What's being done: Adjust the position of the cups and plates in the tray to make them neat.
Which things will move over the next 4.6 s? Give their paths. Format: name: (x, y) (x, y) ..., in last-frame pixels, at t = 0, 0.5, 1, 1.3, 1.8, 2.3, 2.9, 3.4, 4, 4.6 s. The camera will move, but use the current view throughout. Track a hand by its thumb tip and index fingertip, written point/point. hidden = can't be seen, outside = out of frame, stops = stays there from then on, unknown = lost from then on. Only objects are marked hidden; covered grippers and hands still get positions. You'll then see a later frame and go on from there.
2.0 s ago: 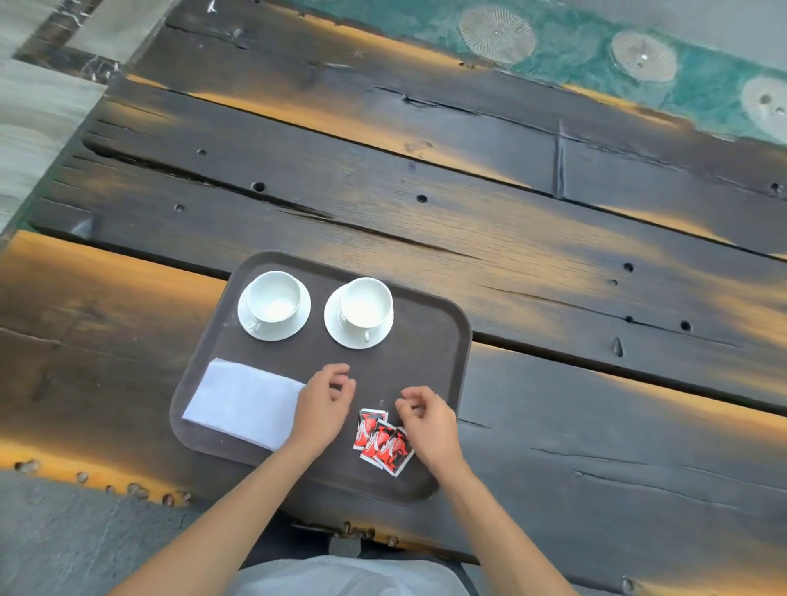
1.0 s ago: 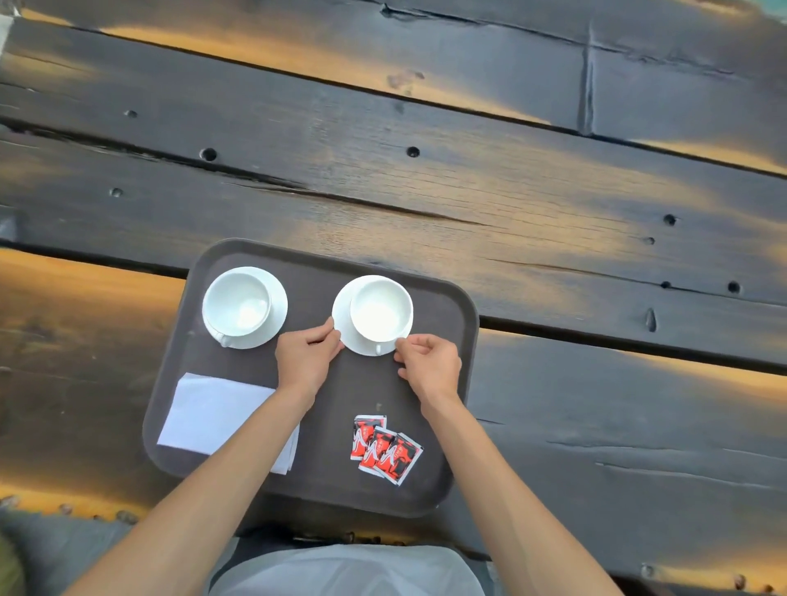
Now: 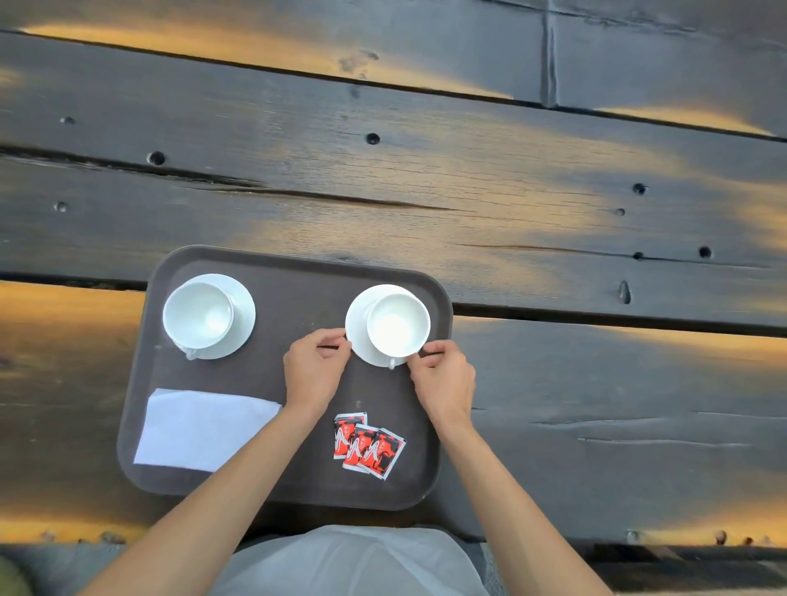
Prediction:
white cup: (198, 316) (198, 316) (198, 316) (198, 316) (198, 316) (217, 319) (251, 318) (268, 319) (267, 319) (256, 315)
white saucer: (213, 317) (213, 317) (213, 317) (213, 317) (213, 317) (212, 317) (242, 316) (255, 316) (252, 315) (248, 315)
left hand: (346, 342)/(345, 330) (374, 346)/(369, 302) (370, 345)/(366, 300) (311, 327)/(311, 282) (138, 332)/(147, 318) (160, 319)/(164, 309) (194, 322)/(195, 310) (214, 323)/(213, 313) (219, 327)/(212, 303) (240, 340)/(228, 295)
right hand: (413, 352)/(422, 353) (397, 349)/(412, 310) (394, 352)/(411, 312) (433, 352)/(436, 309) (283, 337)/(276, 331) (257, 326)/(256, 327) (294, 331)/(283, 325) (305, 330)/(295, 323) (291, 334)/(294, 312) (267, 335)/(276, 303)

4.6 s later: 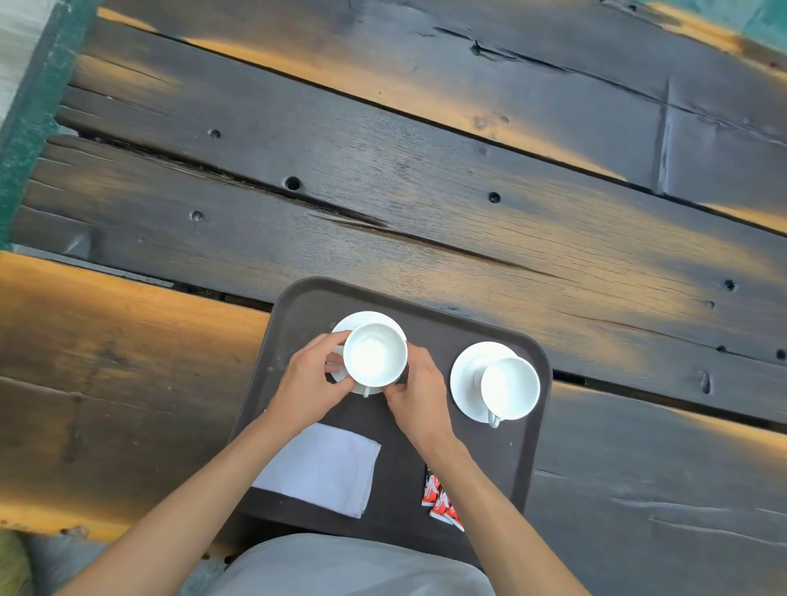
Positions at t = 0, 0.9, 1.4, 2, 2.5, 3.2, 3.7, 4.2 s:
left hand: (361, 380)/(352, 332) (354, 374)/(350, 329) (328, 373)/(326, 361) (329, 372)/(326, 361) (321, 374)/(322, 362) (295, 483)/(286, 430) (295, 487)/(278, 435) (295, 487)/(282, 438)
right hand: (383, 377)/(393, 346) (380, 375)/(393, 345) (397, 385)/(397, 384) (397, 385)/(396, 382) (399, 388)/(396, 386) (341, 491)/(362, 443) (354, 490)/(372, 438) (371, 457)/(375, 452)

